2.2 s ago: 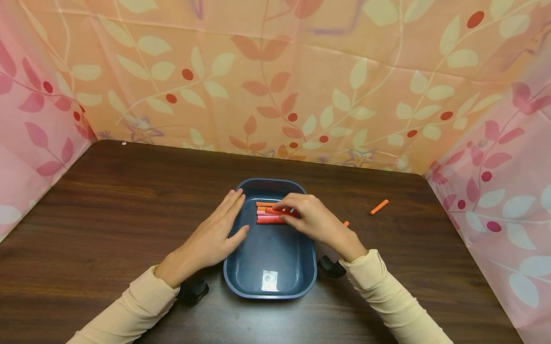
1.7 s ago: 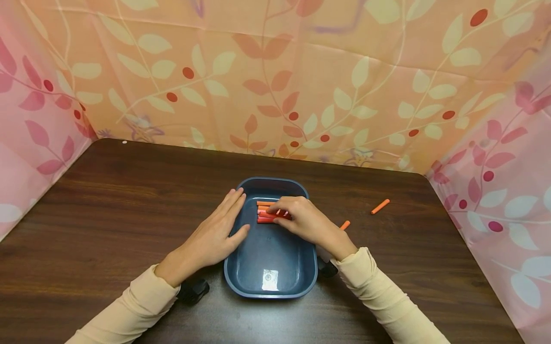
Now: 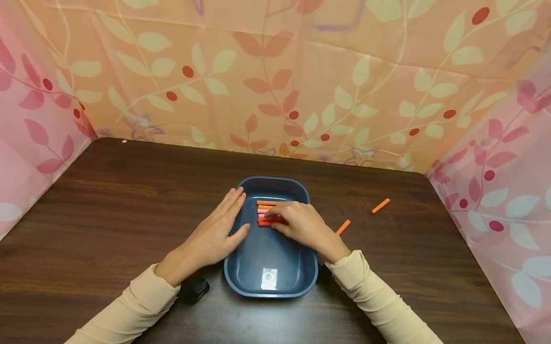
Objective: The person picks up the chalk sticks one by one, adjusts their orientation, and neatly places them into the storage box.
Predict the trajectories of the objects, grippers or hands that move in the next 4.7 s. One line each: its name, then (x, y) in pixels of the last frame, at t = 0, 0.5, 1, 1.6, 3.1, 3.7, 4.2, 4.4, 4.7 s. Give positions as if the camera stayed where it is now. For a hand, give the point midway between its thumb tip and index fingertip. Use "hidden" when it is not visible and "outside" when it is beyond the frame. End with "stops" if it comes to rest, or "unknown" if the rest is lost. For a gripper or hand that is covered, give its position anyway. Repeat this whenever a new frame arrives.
right hand: (267, 223) (267, 221) (275, 217) (292, 213) (336, 223) (331, 238) (336, 236) stops

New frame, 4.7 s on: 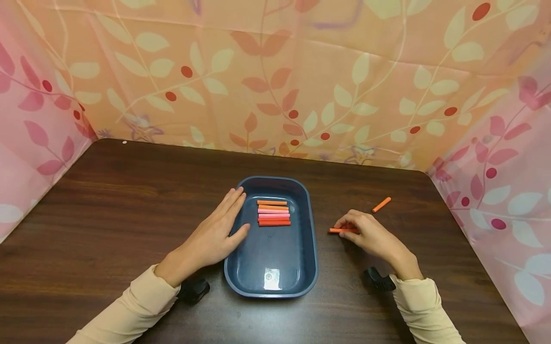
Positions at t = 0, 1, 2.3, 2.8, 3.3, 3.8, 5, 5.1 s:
orange chalk stick: (343, 230) (344, 224) (326, 210) (314, 206) (301, 206) (288, 210) (275, 222) (273, 223)
right hand: (338, 233) (338, 226) (321, 211) (309, 209) (295, 210) (283, 213) (266, 224) (267, 225)

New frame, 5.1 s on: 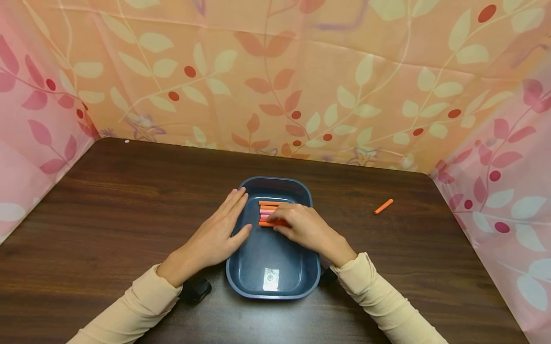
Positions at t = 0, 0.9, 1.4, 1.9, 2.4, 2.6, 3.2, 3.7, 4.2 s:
right hand: (269, 226) (267, 227) (279, 218) (305, 209) (329, 209) (336, 209) (355, 209) (366, 210) (375, 211)

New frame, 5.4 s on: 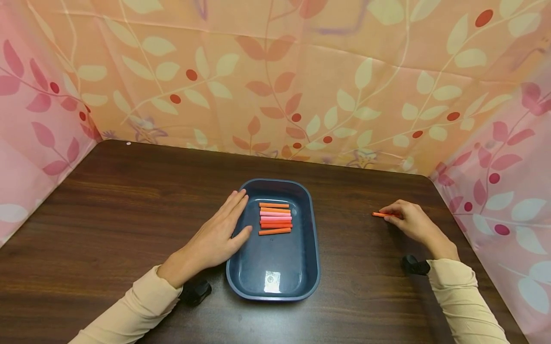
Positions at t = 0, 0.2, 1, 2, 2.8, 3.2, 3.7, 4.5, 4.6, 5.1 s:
orange chalk stick: (386, 216) (385, 215) (376, 212) (354, 208) (326, 208) (314, 209) (298, 212) (282, 224) (281, 226) (276, 233)
right hand: (384, 217) (383, 217) (373, 214) (351, 209) (323, 209) (309, 211) (292, 215) (272, 229) (271, 230) (268, 235)

